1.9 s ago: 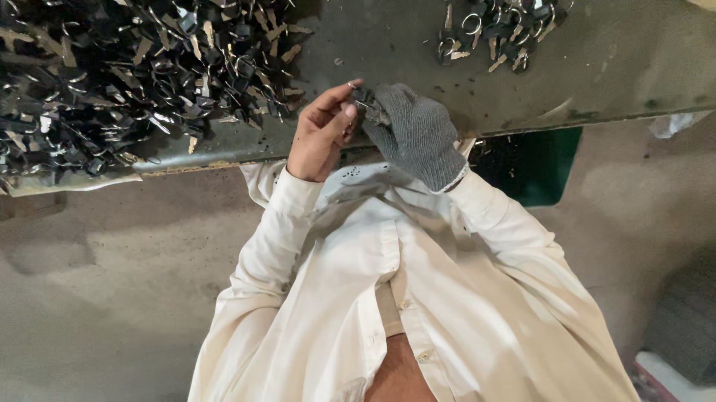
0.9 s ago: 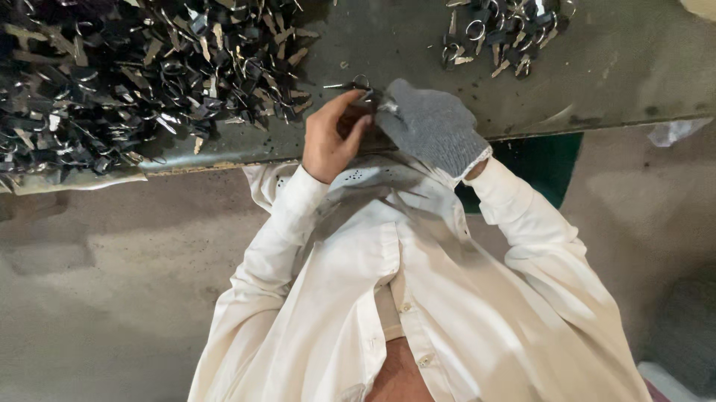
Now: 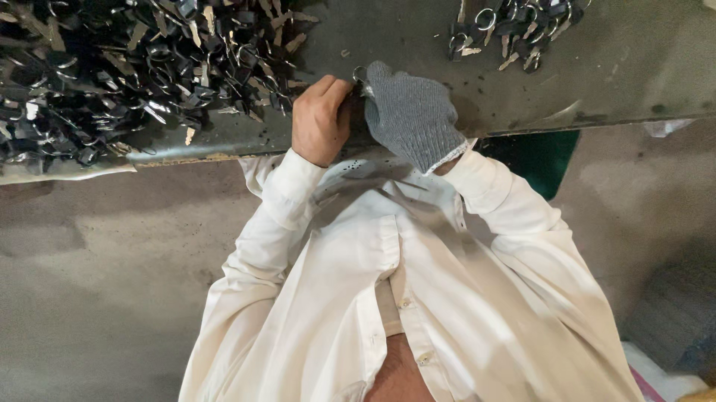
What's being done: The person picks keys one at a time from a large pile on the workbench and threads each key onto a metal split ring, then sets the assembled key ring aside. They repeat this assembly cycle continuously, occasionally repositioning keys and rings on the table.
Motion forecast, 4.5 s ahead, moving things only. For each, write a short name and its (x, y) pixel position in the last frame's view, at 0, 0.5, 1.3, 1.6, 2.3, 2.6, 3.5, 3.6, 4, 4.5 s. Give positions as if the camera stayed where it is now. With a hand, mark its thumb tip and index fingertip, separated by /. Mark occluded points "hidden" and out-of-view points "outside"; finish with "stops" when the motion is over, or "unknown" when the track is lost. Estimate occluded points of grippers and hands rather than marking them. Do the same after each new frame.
small blade with wrapped handle: (368, 92) (372, 90) (363, 86) (383, 76) (412, 60) (432, 49) (398, 70) (393, 71) (368, 85) (375, 93)
black-headed keys on ring: hidden hidden hidden hidden hidden (303, 41) (367, 83) (367, 79) (361, 79) (362, 75)
black-headed keys on ring: hidden hidden hidden hidden (321, 39) (329, 55) (332, 50) stops
left hand: (345, 105)/(349, 91) (339, 100)/(346, 79) (340, 97)/(336, 86) (342, 88)/(337, 78) (330, 79)/(337, 45) (299, 77)/(313, 45) (346, 99)/(354, 82) (358, 92)/(357, 75) (341, 108)/(352, 85) (351, 94)/(346, 85)
right hand: (371, 101)/(382, 86) (367, 97)/(379, 81) (362, 90)/(378, 73) (372, 87)/(392, 68) (397, 72)/(419, 43) (410, 63)/(439, 35) (387, 84)/(402, 57) (391, 80)/(406, 57) (371, 95)/(383, 82) (373, 105)/(388, 85)

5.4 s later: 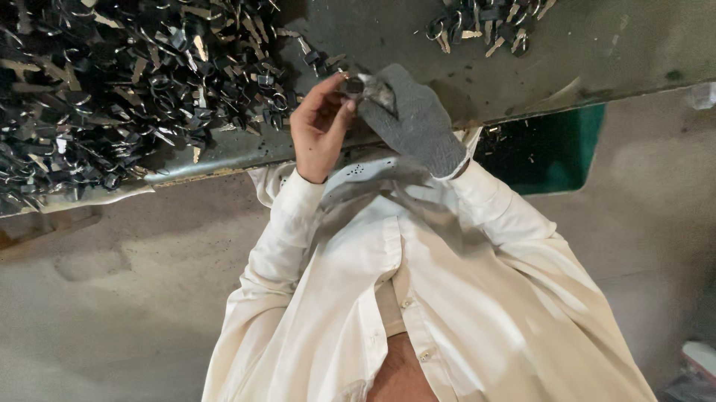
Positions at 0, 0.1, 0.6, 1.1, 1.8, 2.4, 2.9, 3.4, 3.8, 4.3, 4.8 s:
small blade with wrapped handle: (380, 95) (386, 84) (394, 72) (373, 104) (374, 102) (363, 104) (365, 100) (368, 117) (374, 111) (387, 81) (364, 97)
black-headed keys on ring: (352, 86) (365, 87) (369, 85) (364, 96) (346, 88) (357, 84) (353, 83) (342, 85) (346, 86) (380, 74) (419, 60)
black-headed keys on ring: (318, 60) (318, 60) (318, 60) (318, 60) (318, 60) (318, 60) (318, 60) (318, 60) (318, 60) (324, 50) (344, 80)
left hand: (351, 106)/(343, 76) (349, 121)/(364, 84) (363, 95)/(353, 88) (355, 115)/(354, 101) (341, 108)/(336, 97) (342, 114)/(343, 98) (344, 111)/(344, 92) (347, 111)/(342, 88) (350, 109)/(348, 92) (321, 82)/(327, 50) (340, 109)/(335, 93)
right hand: (362, 107)/(379, 83) (368, 103)/(389, 69) (391, 82)/(406, 64) (375, 113)/(386, 96) (368, 113)/(387, 98) (367, 117)/(376, 98) (367, 107)/(378, 93) (371, 126)/(385, 106) (369, 122)/(384, 101) (379, 92)/(394, 67) (367, 113)/(375, 88)

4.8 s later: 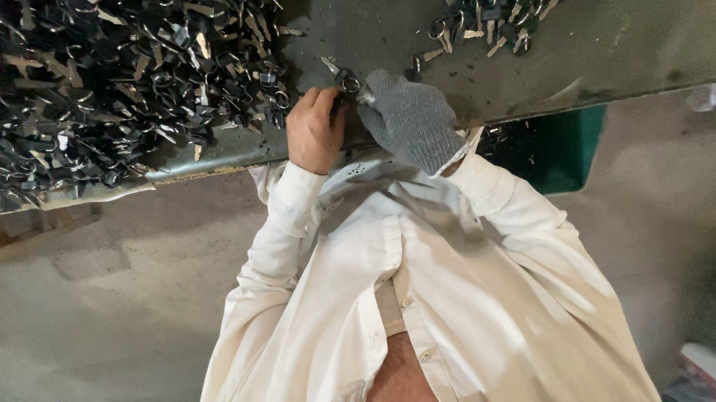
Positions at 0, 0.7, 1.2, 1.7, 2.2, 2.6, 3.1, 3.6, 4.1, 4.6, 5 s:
small blade with wrapped handle: (366, 97) (364, 99) (359, 100) (371, 97) (366, 104) (377, 86) (361, 101) (357, 110) (363, 101) (370, 69) (380, 57)
black-headed keys on ring: (346, 79) (348, 81) (348, 80) (347, 83) (347, 94) (359, 97) (352, 85) (352, 79) (353, 81) (350, 65) (351, 49)
left hand: (341, 109)/(337, 93) (345, 104)/(337, 95) (339, 104)/(339, 89) (338, 110)/(334, 81) (345, 106)/(343, 77) (349, 113)/(357, 78) (343, 109)/(337, 100) (339, 115)/(339, 89) (341, 114)/(340, 96) (346, 90)/(346, 72) (348, 87)/(348, 45)
right hand: (368, 112)/(376, 88) (366, 106)/(372, 87) (362, 104)/(369, 86) (375, 115)/(369, 105) (354, 120)/(363, 96) (365, 115)/(369, 69) (365, 108)/(370, 86) (362, 119)/(368, 98) (367, 112)/(374, 93) (371, 76)/(375, 56) (376, 75)/(390, 58)

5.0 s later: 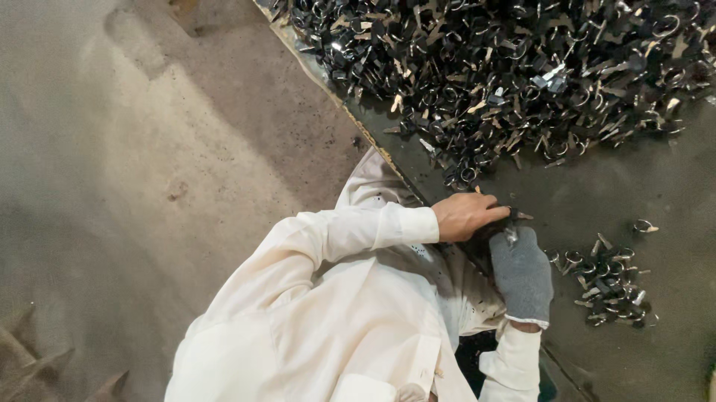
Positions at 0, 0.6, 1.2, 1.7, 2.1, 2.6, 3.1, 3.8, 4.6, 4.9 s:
small blade with wrapped handle: (510, 233) (515, 240) (549, 252) (520, 241) (569, 264) (503, 238) (503, 229) (489, 240) stops
black-headed keys on ring: (514, 214) (517, 225) (525, 228) hidden hidden hidden hidden hidden hidden hidden
black-headed keys on ring: hidden hidden hidden (468, 190) (473, 184) (479, 216) (485, 196) (475, 219) (482, 226) (485, 224)
left hand: (481, 223)/(513, 210) (519, 235)/(540, 227) (481, 250)/(508, 241) (457, 196)/(480, 183) (469, 179)/(485, 176) (477, 220)/(483, 213) (472, 196)/(483, 190) (474, 223)/(477, 214) (460, 225)/(475, 220) (464, 224)/(474, 218)
right hand: (497, 238)/(512, 240) (500, 242)/(507, 246) (526, 244)/(560, 250) (511, 253)/(535, 252) (549, 260)/(579, 263) (484, 238)/(509, 232) (485, 232)/(512, 224) (485, 249)/(510, 246) (479, 246)/(500, 244) (482, 246)/(502, 245)

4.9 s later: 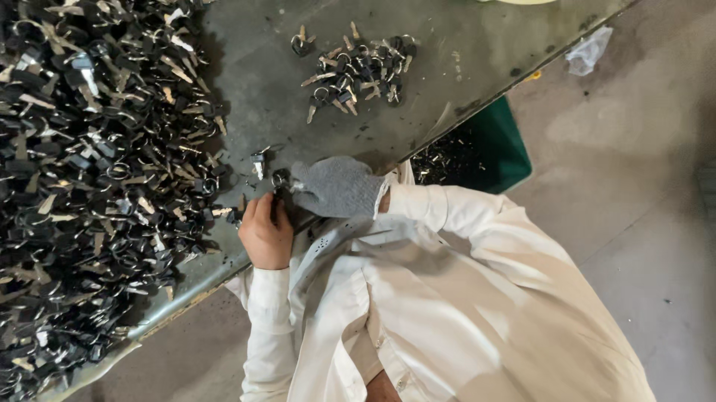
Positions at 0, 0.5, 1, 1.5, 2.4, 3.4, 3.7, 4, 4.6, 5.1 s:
small blade with wrapped handle: (296, 185) (297, 187) (300, 196) (302, 188) (305, 187) (293, 186) (297, 187) (303, 188) (305, 199) (305, 196)
left hand: (278, 202)/(272, 193) (278, 204)/(266, 185) (288, 202)/(284, 179) (287, 207)/(281, 194) (278, 194)/(281, 173) (281, 201)/(278, 189) (286, 204)/(280, 194) (287, 207)/(278, 195) (287, 204)/(272, 187) (289, 199)/(276, 181)
right hand: (298, 192)/(299, 172) (295, 195)/(299, 175) (297, 210)/(295, 184) (300, 197)/(310, 180) (303, 200)/(307, 180) (305, 199)/(311, 183) (300, 194)/(306, 179) (306, 197)/(313, 183) (311, 203)/(310, 185) (308, 209)/(307, 187)

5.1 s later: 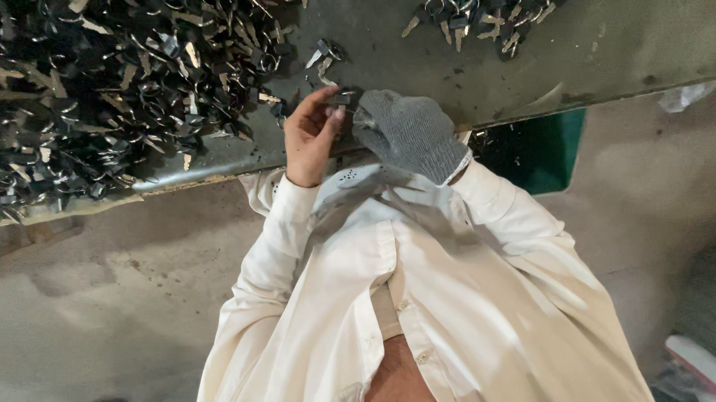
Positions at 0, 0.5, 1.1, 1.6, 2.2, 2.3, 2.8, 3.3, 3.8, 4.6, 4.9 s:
small blade with wrapped handle: (362, 117) (379, 88) (365, 80) (347, 102) (339, 105) (341, 104) (349, 98) (376, 75) (377, 101) (390, 90) (388, 72)
black-headed keys on ring: (342, 99) (374, 57) hidden hidden hidden hidden hidden hidden hidden hidden hidden
black-headed keys on ring: (326, 53) (329, 50) (342, 97) (337, 88) (339, 81) (340, 79) (348, 70) (358, 59) (354, 87) stops
left hand: (343, 113)/(336, 87) (322, 86)/(331, 55) (329, 114)/(332, 93) (329, 117)/(323, 105) (323, 110)/(322, 100) (321, 110)/(320, 100) (337, 95)/(332, 73) (356, 82)/(362, 40) (371, 84)/(380, 53) (364, 83)/(374, 68) (351, 103)/(362, 78)
right hand: (360, 134)/(368, 109) (370, 103)/(382, 80) (366, 93)/(374, 69) (345, 114)/(348, 90) (337, 120)/(341, 97) (333, 117)/(337, 94) (354, 114)/(358, 92) (377, 89)/(389, 68) (368, 118)/(368, 99) (369, 93)/(387, 89) (370, 94)/(378, 58)

